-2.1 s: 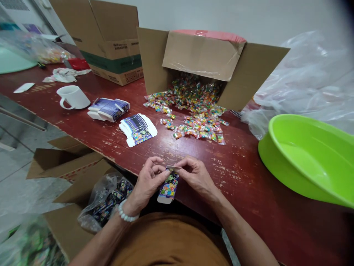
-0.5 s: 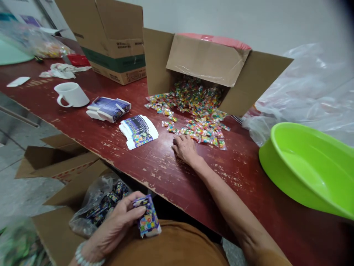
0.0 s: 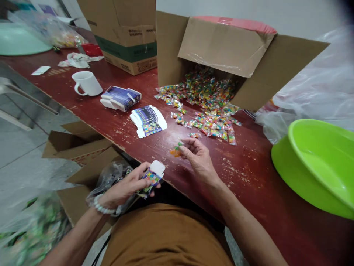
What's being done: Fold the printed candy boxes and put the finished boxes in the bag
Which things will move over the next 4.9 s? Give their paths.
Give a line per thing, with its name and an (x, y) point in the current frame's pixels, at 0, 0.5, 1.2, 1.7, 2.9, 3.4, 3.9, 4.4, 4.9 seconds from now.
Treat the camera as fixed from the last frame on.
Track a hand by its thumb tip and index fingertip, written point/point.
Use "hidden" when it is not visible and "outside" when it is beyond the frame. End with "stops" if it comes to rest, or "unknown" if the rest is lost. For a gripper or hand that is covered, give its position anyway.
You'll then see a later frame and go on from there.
purple printed candy box: (150, 180) (168, 175) (167, 181) (167, 179) hidden hidden hidden hidden hidden
purple printed candy box: hidden hidden hidden hidden (150, 133) (152, 128) (173, 174) (170, 181) (179, 168)
small clear candy packet: (177, 150) (178, 158) hidden hidden hidden hidden hidden hidden hidden
left hand: (156, 180)/(159, 175) (175, 178)/(177, 166) (169, 156)/(179, 163) (166, 154)/(181, 156) (113, 154)/(113, 146) (152, 133)/(147, 124) (174, 178)/(175, 171) (182, 189)/(182, 190) (181, 172)/(169, 149)
right hand: (179, 147)/(181, 142) (182, 155)/(183, 155) (175, 168)/(173, 170) (175, 165)/(175, 170) (181, 170)/(181, 164) (183, 167)/(182, 163) (183, 159)/(182, 154) (179, 175)/(178, 155) (186, 161)/(188, 152)

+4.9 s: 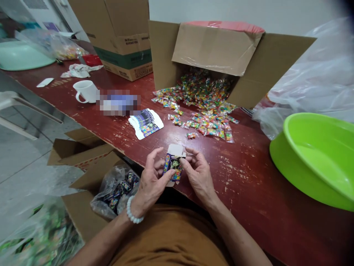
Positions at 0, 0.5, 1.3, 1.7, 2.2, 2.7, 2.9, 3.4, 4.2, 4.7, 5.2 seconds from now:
purple printed candy box: (174, 166) (172, 179) (170, 181) (169, 179) (155, 191) (134, 185) (154, 178) (166, 180) (164, 180) (161, 182) (149, 181)
small clear candy packet: (192, 136) (192, 136) (192, 136) (192, 136) (192, 138) (192, 141) (178, 150) (173, 162) hidden hidden hidden
left hand: (177, 171)/(166, 149) (175, 170)/(175, 166) (170, 158)/(183, 162) (169, 156)/(181, 160) (159, 186)/(160, 182) (140, 189)/(144, 183) (161, 179)/(162, 171) (175, 180)/(177, 165) (171, 161)/(176, 160) (160, 153)/(179, 155) (155, 162)/(166, 155)
right hand: (181, 159)/(184, 151) (178, 163)/(180, 156) (175, 166)/(173, 165) (174, 167)/(172, 169) (189, 138)/(184, 132) (195, 141)/(189, 131) (181, 149)/(180, 141) (177, 162)/(176, 153) (169, 166)/(168, 160) (168, 167)/(170, 168) (158, 184)/(156, 169)

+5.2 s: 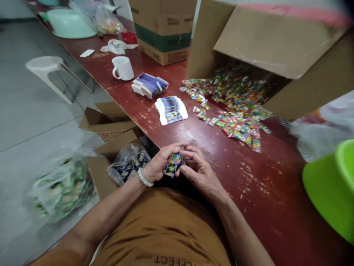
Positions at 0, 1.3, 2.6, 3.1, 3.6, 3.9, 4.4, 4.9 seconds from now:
purple printed candy box: (173, 117) (174, 114) (203, 154) (197, 168) (193, 167) (197, 165) (196, 164) (199, 167)
left hand: (180, 147)/(189, 143) (173, 118)/(168, 110) (201, 162)/(197, 151) (199, 156)/(199, 155) (195, 144)/(202, 154) (194, 141)/(203, 145) (197, 145)/(201, 144) unknown
right hand: (180, 168)/(179, 155) (196, 158)/(195, 154) (203, 152)/(202, 152) (205, 153)/(204, 158) (202, 155)/(197, 159) (203, 151)/(198, 153) (202, 148)/(199, 153) (202, 155)/(198, 156)

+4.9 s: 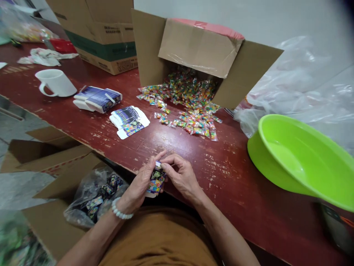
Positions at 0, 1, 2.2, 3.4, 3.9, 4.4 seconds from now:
purple printed candy box: (157, 180) (159, 178) (136, 185) (153, 187) (153, 186) hidden
right hand: (164, 164)/(161, 167) (163, 167)/(160, 161) (195, 149)/(191, 145) (157, 171)/(158, 173) (153, 187)/(152, 175) (165, 175)/(165, 169)

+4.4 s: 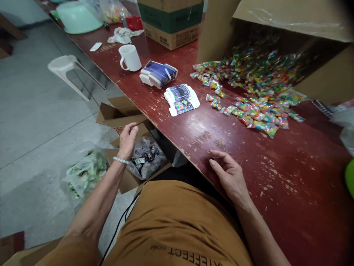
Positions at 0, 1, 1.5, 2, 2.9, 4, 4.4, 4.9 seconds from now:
purple printed candy box: (184, 107) (186, 103) (210, 166) (214, 150) (213, 163) (215, 158) (221, 158) (212, 148)
left hand: (138, 126)/(139, 124) (185, 111)/(180, 109) (213, 177)/(217, 178) (220, 160)/(215, 156) (214, 147)/(207, 135) (221, 137)/(223, 139) (227, 137)/(227, 139) (218, 143)/(208, 136)
right hand: (211, 160)/(210, 154) (214, 154)/(213, 147) (215, 154)/(210, 138) (220, 149)/(214, 151) (220, 147)/(218, 150) (221, 145)/(217, 146) (222, 146)/(218, 151) (261, 124)/(259, 118)

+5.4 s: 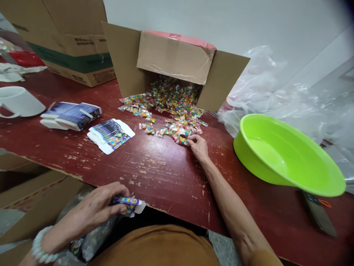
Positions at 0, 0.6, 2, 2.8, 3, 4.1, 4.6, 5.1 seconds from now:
purple printed candy box: (147, 192) (152, 199) (141, 207) hidden hidden hidden hidden hidden
purple printed candy box: hidden hidden hidden (118, 145) (118, 145) (127, 219) (133, 204) (144, 188)
small clear candy packet: (184, 140) (164, 183) hidden hidden hidden hidden hidden hidden
right hand: (187, 140)/(188, 140) (170, 176)/(166, 180) (152, 193)/(148, 195) (152, 198)/(152, 189) (152, 196)/(153, 189) (137, 196)/(134, 187) (138, 199)/(138, 188) (149, 180)/(149, 172)

